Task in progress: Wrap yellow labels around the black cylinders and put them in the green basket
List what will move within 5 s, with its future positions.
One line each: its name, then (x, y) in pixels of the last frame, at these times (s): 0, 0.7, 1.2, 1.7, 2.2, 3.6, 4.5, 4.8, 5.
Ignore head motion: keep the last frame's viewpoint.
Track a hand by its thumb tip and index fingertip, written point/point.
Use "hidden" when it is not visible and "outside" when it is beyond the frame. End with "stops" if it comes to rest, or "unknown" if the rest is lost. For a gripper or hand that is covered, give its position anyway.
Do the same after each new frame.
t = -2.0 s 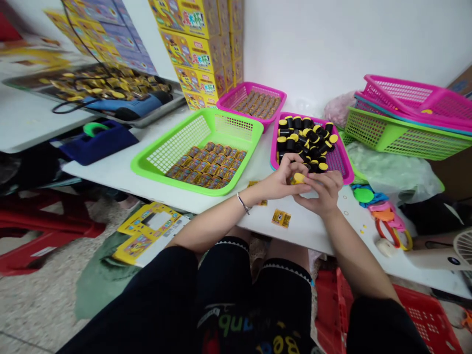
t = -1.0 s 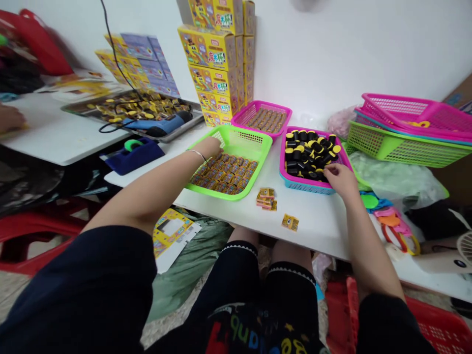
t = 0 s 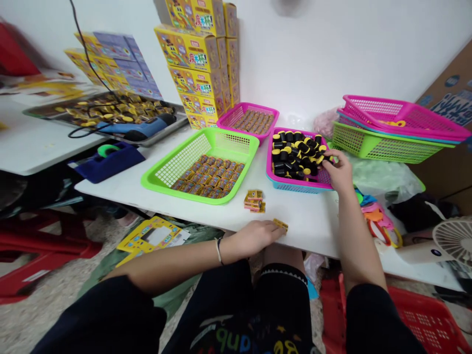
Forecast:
black cylinder with yellow cap: (333, 159) (333, 173) (317, 171) (310, 174) (304, 176) (301, 174) (299, 174) (296, 177) (296, 180)
yellow printed label sleeve: (280, 225) (297, 166) (295, 180) (294, 181) (292, 181) (286, 178) (290, 175) (292, 178) (295, 182)
left hand: (274, 235)/(283, 234) (302, 172)/(286, 178) (293, 171)/(283, 192) (290, 169)/(286, 195) (285, 171)/(287, 194) (299, 185)/(296, 173) (297, 184)/(299, 168) (295, 184)/(300, 168) (295, 186)/(305, 170)
right hand: (322, 161)/(326, 156) (323, 170)/(344, 157) (318, 176)/(344, 161) (325, 192)/(345, 167) (319, 188)/(333, 169) (310, 179)/(326, 164) (299, 181)/(304, 169) (296, 180)/(301, 175) (297, 176)/(300, 180)

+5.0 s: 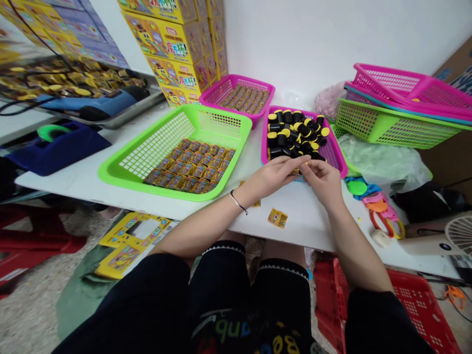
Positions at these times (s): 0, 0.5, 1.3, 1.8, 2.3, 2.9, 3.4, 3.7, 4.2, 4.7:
black cylinder with yellow cap: (298, 169) (295, 160) (286, 172) (288, 177) (287, 176) (299, 171) (236, 131) (235, 140) (235, 145) (235, 145)
yellow printed label sleeve: (296, 171) (288, 164) (284, 175) hidden hidden hidden (236, 134) (235, 142) stops
yellow printed label sleeve: (277, 217) (277, 217) (277, 217) (277, 217) (277, 217) (277, 217) (277, 217) (277, 217) (277, 217) (282, 227)
left hand: (297, 176)/(309, 158) (300, 171)/(286, 131) (297, 182)/(293, 147) (301, 187)/(295, 158) (301, 184)/(289, 159) (306, 182)/(303, 165) (242, 131)/(239, 131) (239, 147)/(238, 147) (276, 203)/(284, 197) (272, 240)/(285, 234)
right hand: (299, 165)/(302, 169) (302, 169)/(306, 153) (283, 184)/(284, 172) (281, 189)/(281, 179) (282, 190)/(278, 182) (293, 181)/(291, 175) (318, 161)/(315, 157) (326, 156)/(321, 157) (298, 170)/(295, 158) (303, 152)/(302, 147)

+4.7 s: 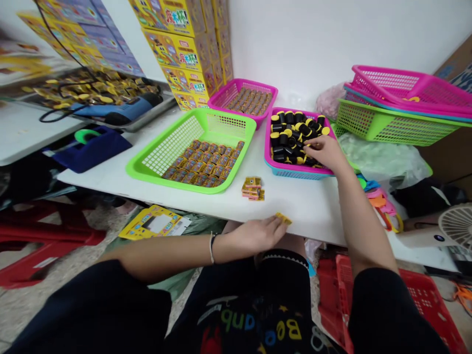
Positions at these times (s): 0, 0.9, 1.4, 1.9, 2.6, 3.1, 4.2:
black cylinder with yellow cap: (313, 147) (323, 149) (310, 152) (300, 157) (296, 162) (287, 166) (285, 176)
yellow printed label sleeve: (283, 218) (304, 165) (300, 161) (292, 162) (293, 168) (285, 170) hidden
left hand: (274, 229)/(286, 224) (298, 171)/(293, 175) (296, 167)/(302, 151) (299, 171)/(302, 155) (303, 178)/(298, 145) (296, 174)/(290, 150) (298, 188)/(300, 159)
right hand: (303, 149)/(303, 145) (339, 143)/(334, 158) (315, 157)/(322, 161) (301, 166)/(310, 159) (286, 177)/(297, 160) (280, 181)/(284, 166) (281, 190)/(279, 183)

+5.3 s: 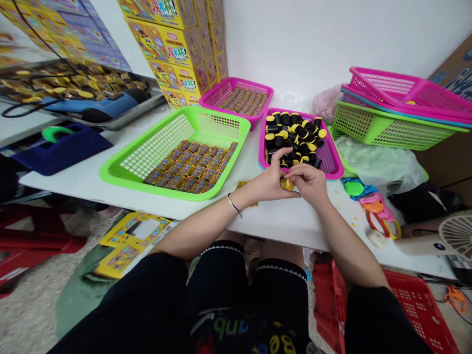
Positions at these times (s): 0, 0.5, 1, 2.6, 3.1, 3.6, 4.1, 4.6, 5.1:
black cylinder with yellow cap: (288, 183) (288, 180) (228, 136) (226, 144) stops
yellow printed label sleeve: (285, 184) (284, 181) (224, 135) (226, 144) stops
black cylinder with yellow cap: hidden hidden hidden hidden hidden (306, 149) (328, 155) (309, 167) (307, 170)
yellow printed label sleeve: hidden hidden hidden hidden hidden (278, 210) (291, 169) (292, 173) (292, 175)
left hand: (299, 196)/(292, 148) (299, 192)/(294, 163) (239, 152)/(234, 140) (248, 193)/(255, 184) (249, 195)/(257, 187) (277, 214)/(282, 215) (297, 165)/(285, 175) (292, 174)/(296, 159) (292, 182)/(296, 156)
right hand: (292, 176)/(286, 180) (289, 175)/(288, 173) (318, 156)/(316, 155) (296, 163)/(288, 163) (293, 159)/(287, 159) (298, 152)/(300, 146) (339, 156)/(337, 147) (323, 168)/(309, 161) (317, 171)/(306, 161)

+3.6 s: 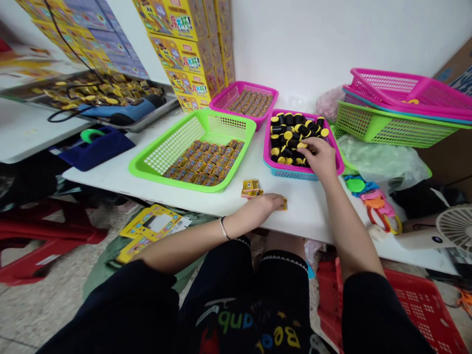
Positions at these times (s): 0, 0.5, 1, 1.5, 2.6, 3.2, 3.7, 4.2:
black cylinder with yellow cap: (307, 148) (326, 152) (308, 162) (306, 165) (302, 166) (292, 165) (284, 170) (287, 174)
yellow printed label sleeve: (280, 204) (292, 165) (292, 168) (292, 169) (296, 170) (288, 170) (282, 173) (284, 176)
left hand: (279, 207)/(284, 208) (297, 161)/(286, 171) (293, 169)/(296, 156) (292, 176)/(296, 152) (296, 178)/(306, 155) (302, 175)/(290, 136) (294, 182)/(296, 151) (297, 189)/(300, 152)
right hand: (299, 150)/(301, 145) (336, 153)/(335, 144) (321, 163)/(309, 158) (315, 166)/(306, 157) (297, 167)/(303, 170) (286, 179)/(294, 164) (282, 184)/(285, 171) (284, 190)/(289, 178)

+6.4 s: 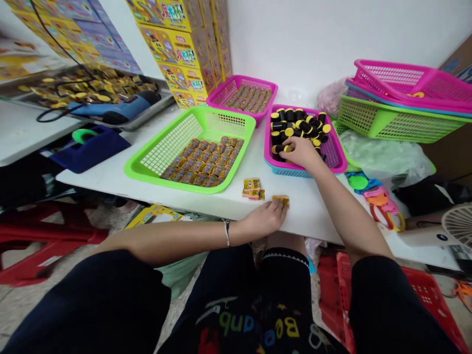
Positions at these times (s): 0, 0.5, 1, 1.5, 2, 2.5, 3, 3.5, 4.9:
black cylinder with yellow cap: (284, 149) (326, 144) (331, 144) (315, 159) (310, 161) (304, 164) (290, 159) (293, 170) (292, 173)
yellow printed label sleeve: (280, 201) (282, 200) (303, 155) (296, 167) (296, 165) (293, 166) (285, 162) (289, 173) (290, 176)
left hand: (279, 215)/(285, 208) (275, 205)/(285, 206) (304, 153)/(293, 169) (290, 165)/(286, 176) (289, 166)/(296, 163) (300, 175)/(301, 164) (299, 167)/(293, 152) (303, 183)/(308, 156) (300, 182)/(301, 154)
right hand: (281, 153)/(282, 145) (320, 149)/(336, 135) (331, 151)/(337, 139) (322, 162)/(319, 149) (312, 165)/(312, 153) (300, 174)/(308, 161) (287, 179)/(295, 153) (283, 185)/(291, 165) (284, 189)/(287, 168)

